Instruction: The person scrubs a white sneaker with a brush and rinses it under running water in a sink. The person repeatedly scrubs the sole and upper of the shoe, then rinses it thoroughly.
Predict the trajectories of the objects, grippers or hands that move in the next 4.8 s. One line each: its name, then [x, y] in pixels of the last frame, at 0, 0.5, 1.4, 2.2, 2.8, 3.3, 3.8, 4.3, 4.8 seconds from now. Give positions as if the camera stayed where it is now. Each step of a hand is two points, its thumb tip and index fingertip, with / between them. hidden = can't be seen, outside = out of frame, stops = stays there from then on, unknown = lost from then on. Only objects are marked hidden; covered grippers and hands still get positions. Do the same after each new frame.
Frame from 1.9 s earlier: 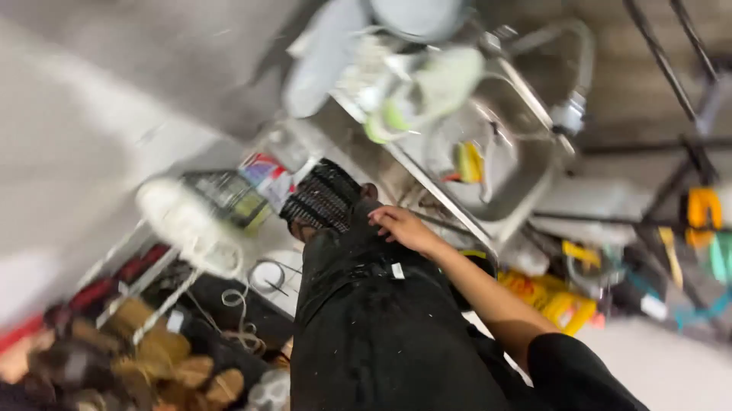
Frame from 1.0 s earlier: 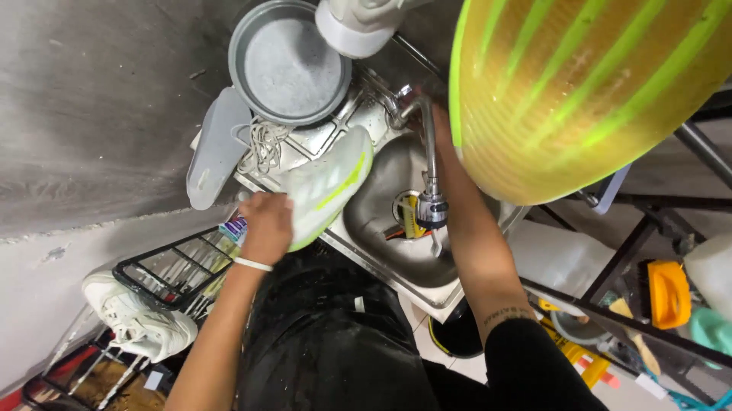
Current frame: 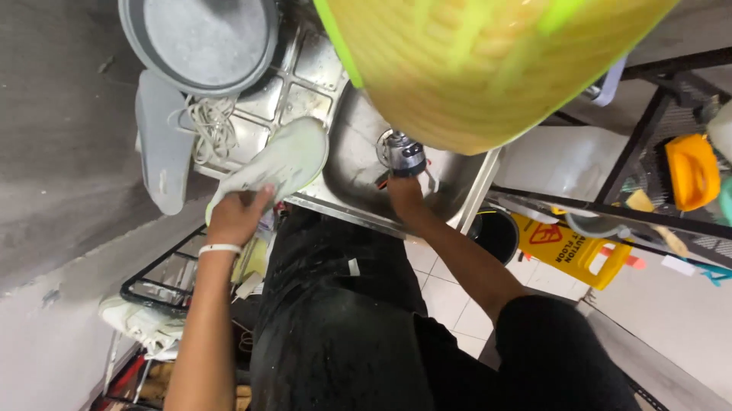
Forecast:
white sneaker with neon yellow sole: [272, 171] [275, 132] [279, 167] [285, 169] [281, 166] stops
small black and orange brush: [387, 180] [387, 173] [325, 138] [345, 127] [337, 122] [344, 125] [327, 113] [323, 110] [346, 128]
left hand: [274, 195]/[256, 199] [276, 148]/[259, 150] [289, 142]/[277, 155] [292, 147]/[285, 156] [295, 145]/[284, 154] [294, 147]/[284, 152] [290, 144]/[283, 151] [291, 147]/[283, 154] [293, 146]/[283, 158]
right hand: [390, 185]/[396, 182] [387, 175]/[401, 163] [333, 143]/[349, 143] [349, 127]/[355, 128] [338, 124]/[342, 122] [343, 122]/[346, 123] [327, 117]/[335, 121] [330, 114]/[335, 120] [341, 127]/[344, 130]

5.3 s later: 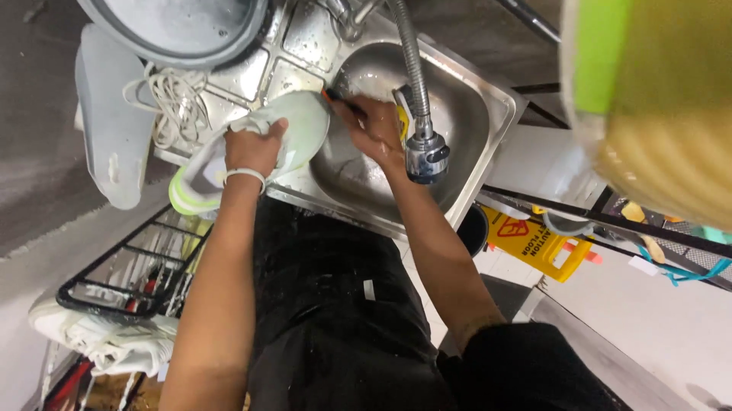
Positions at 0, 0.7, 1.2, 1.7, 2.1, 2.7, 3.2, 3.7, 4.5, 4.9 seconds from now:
white sneaker with neon yellow sole: [258, 148] [253, 146] [242, 187] [266, 179] [267, 199] [249, 193] [270, 174] [247, 157] [231, 171] [237, 162]
small black and orange brush: [345, 105] [387, 137] [406, 197] [345, 157] [371, 157] [338, 171] [340, 177] [302, 119] [224, 2] [316, 107]
left hand: [282, 128]/[270, 141] [273, 134]/[263, 133] [260, 180]/[255, 160] [288, 185]/[274, 189] [296, 181]/[283, 185] [231, 141]/[230, 114] [293, 202]/[239, 139] [257, 188]/[216, 124] [250, 191]/[214, 138] [245, 185]/[211, 129]
right hand: [336, 101]/[338, 108] [372, 141]/[374, 153] [419, 185]/[412, 208] [351, 151]/[352, 146] [362, 180]/[357, 168] [306, 173]/[326, 169] [360, 150]/[330, 166] [418, 164]/[429, 145] [264, 45]/[241, 18] [302, 103]/[315, 114]

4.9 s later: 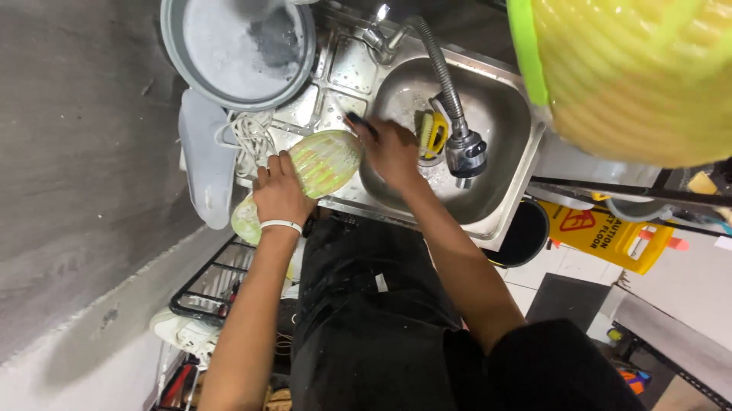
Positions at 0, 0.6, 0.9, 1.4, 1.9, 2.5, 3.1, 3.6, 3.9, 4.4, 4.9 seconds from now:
white sneaker with neon yellow sole: [301, 180] [301, 183] [302, 181] [295, 182] [292, 183] [289, 186] [290, 186] [291, 190] [293, 190] [290, 190] [287, 188]
small black and orange brush: [361, 126] [347, 124] [357, 129] [353, 135] [356, 144] [345, 141] [339, 135] [315, 130] [317, 135] [329, 138] [359, 164]
right hand: [350, 124]/[361, 131] [354, 134]/[362, 137] [358, 139]/[367, 143] [350, 141]/[362, 149] [352, 149]/[367, 156] [339, 147]/[354, 149] [329, 139]/[343, 140] [309, 136]/[324, 135] [314, 141]/[329, 138] [327, 146]/[347, 150] [352, 156]/[370, 163]

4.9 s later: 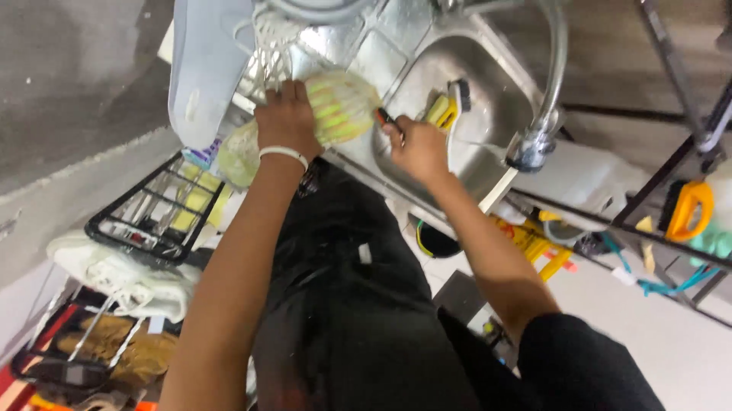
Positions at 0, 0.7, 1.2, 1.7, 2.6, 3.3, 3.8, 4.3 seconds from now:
white sneaker with neon yellow sole: [301, 123] [302, 126] [304, 126] [304, 122] [309, 123] [344, 111] [321, 113] [329, 111]
small black and orange brush: [390, 124] [381, 90] [386, 132] [390, 93] [394, 110] [492, 154] [400, 58] [416, 62]
left hand: [320, 148]/[298, 82] [319, 154]/[296, 91] [316, 147]/[296, 92] [313, 150]/[293, 94] [318, 150]/[296, 93] [359, 157]/[313, 91] [334, 150]/[305, 95] [334, 146]/[302, 87]
right hand: [389, 114]/[400, 128] [377, 95]/[392, 107] [383, 117]/[394, 140] [385, 102]/[390, 118] [385, 104]/[394, 125] [488, 167]/[489, 166] [407, 69]/[411, 61] [422, 35]/[423, 57]

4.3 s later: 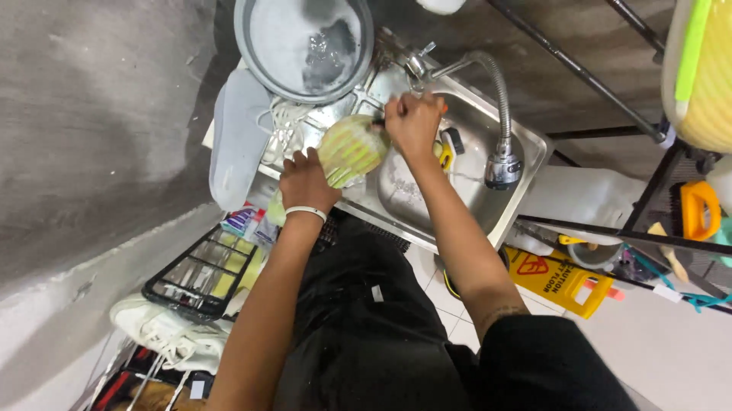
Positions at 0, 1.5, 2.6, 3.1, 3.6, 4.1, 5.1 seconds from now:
white sneaker with neon yellow sole: [332, 166] [333, 164] [326, 165] [331, 165] [326, 170] [326, 181] [323, 185]
small black and orange brush: [395, 116] [393, 160] [376, 152] [402, 123] [387, 153] [374, 144] [361, 147]
left hand: [339, 193]/[308, 151] [338, 194]/[309, 155] [336, 189]/[308, 153] [337, 195]/[307, 155] [331, 188]/[310, 157] [331, 202]/[324, 166] [330, 199]/[321, 164]
right hand: [394, 96]/[399, 112] [398, 150]/[397, 159] [373, 138]/[379, 142] [403, 134]/[408, 142] [387, 150]/[393, 153] [383, 155]/[389, 161] [367, 152]/[378, 155]

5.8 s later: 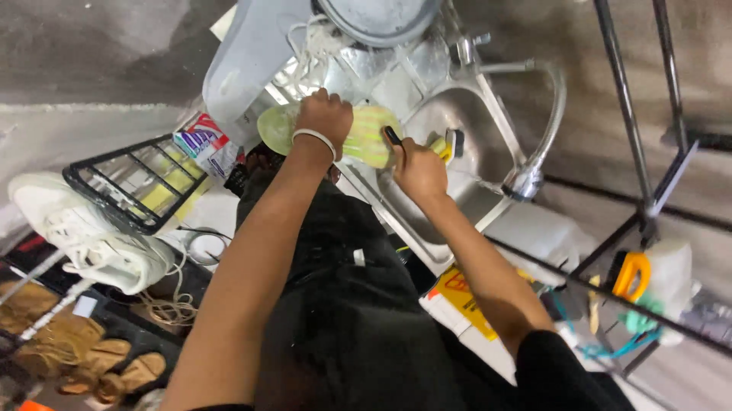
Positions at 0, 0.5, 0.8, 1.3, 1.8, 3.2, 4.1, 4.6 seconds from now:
small black and orange brush: [395, 140] [374, 109] [385, 113] [364, 119] [403, 132] [374, 129] [368, 142] [372, 122]
right hand: [390, 139]/[401, 146] [377, 115]/[388, 124] [384, 115]/[399, 124] [377, 127]/[388, 134] [403, 134]/[415, 144] [370, 144]/[376, 141] [367, 147]/[376, 150] [375, 132]/[382, 134]

